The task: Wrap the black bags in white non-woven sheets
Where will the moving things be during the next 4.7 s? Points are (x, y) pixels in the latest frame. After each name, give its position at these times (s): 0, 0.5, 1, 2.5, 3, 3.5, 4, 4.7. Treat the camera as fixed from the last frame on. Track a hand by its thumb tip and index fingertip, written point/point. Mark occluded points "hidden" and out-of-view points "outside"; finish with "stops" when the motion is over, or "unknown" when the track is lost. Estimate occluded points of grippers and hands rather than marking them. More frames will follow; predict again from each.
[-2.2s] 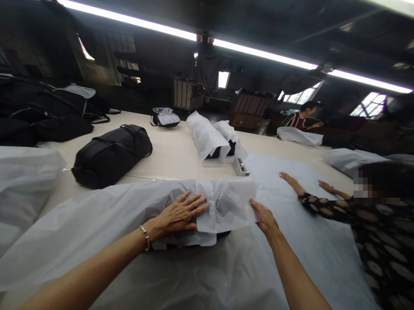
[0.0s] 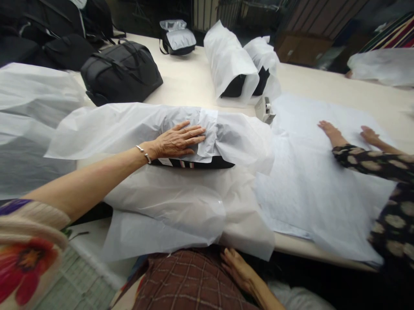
white non-woven sheet: (178, 172) (178, 173) (172, 172) (156, 149) (147, 142) (148, 145) (138, 135) (142, 128)
black bag with pink stripes: (184, 158) (184, 159) (187, 161) (163, 144) (163, 144) (163, 144) hidden hidden
left hand: (193, 151)/(204, 140) (193, 151)/(204, 140) (193, 153)/(204, 141) (119, 180)/(127, 180) (109, 172)/(111, 175) (105, 176)/(116, 175) (79, 146)/(75, 137) (176, 113)/(172, 114)
right hand: (228, 252)/(223, 252) (226, 251)/(216, 247) (241, 221)/(233, 224) (212, 119)/(211, 115) (215, 119)/(210, 116) (215, 119)/(210, 116) (218, 111)/(210, 108) (214, 98)/(212, 103)

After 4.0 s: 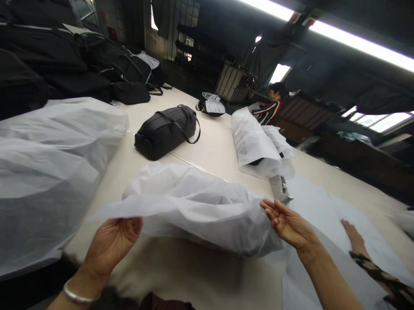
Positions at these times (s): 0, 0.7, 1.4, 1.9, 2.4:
white non-woven sheet: (194, 211) (203, 207) (214, 207) (215, 202) (222, 204)
left hand: (128, 208)/(131, 199) (234, 196)/(229, 195) (236, 186)/(229, 187) (238, 185)/(236, 183) (257, 220)/(265, 205)
right hand: (271, 204)/(265, 201) (278, 201)/(268, 197) (274, 210)/(272, 190) (263, 199)/(265, 199) (315, 205)/(317, 192)

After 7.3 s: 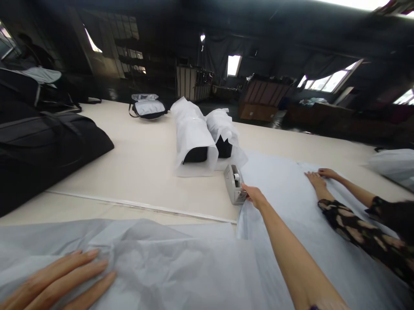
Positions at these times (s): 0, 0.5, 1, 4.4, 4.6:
piece of clear tape: hidden (243, 200) (213, 182) hidden hidden
right hand: (241, 182)/(241, 187) (246, 190)/(246, 197) (212, 192)/(220, 194) unknown

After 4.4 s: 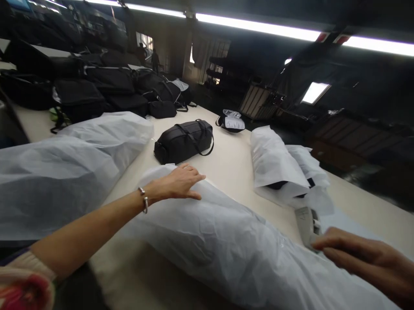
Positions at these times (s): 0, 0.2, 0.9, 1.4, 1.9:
white non-woven sheet: (217, 232) (208, 229) (187, 197) (193, 201) (201, 206)
left hand: (199, 198)/(203, 181) (191, 191)/(193, 186) (196, 184)/(195, 183) (193, 186)/(201, 183) (196, 186)/(204, 181)

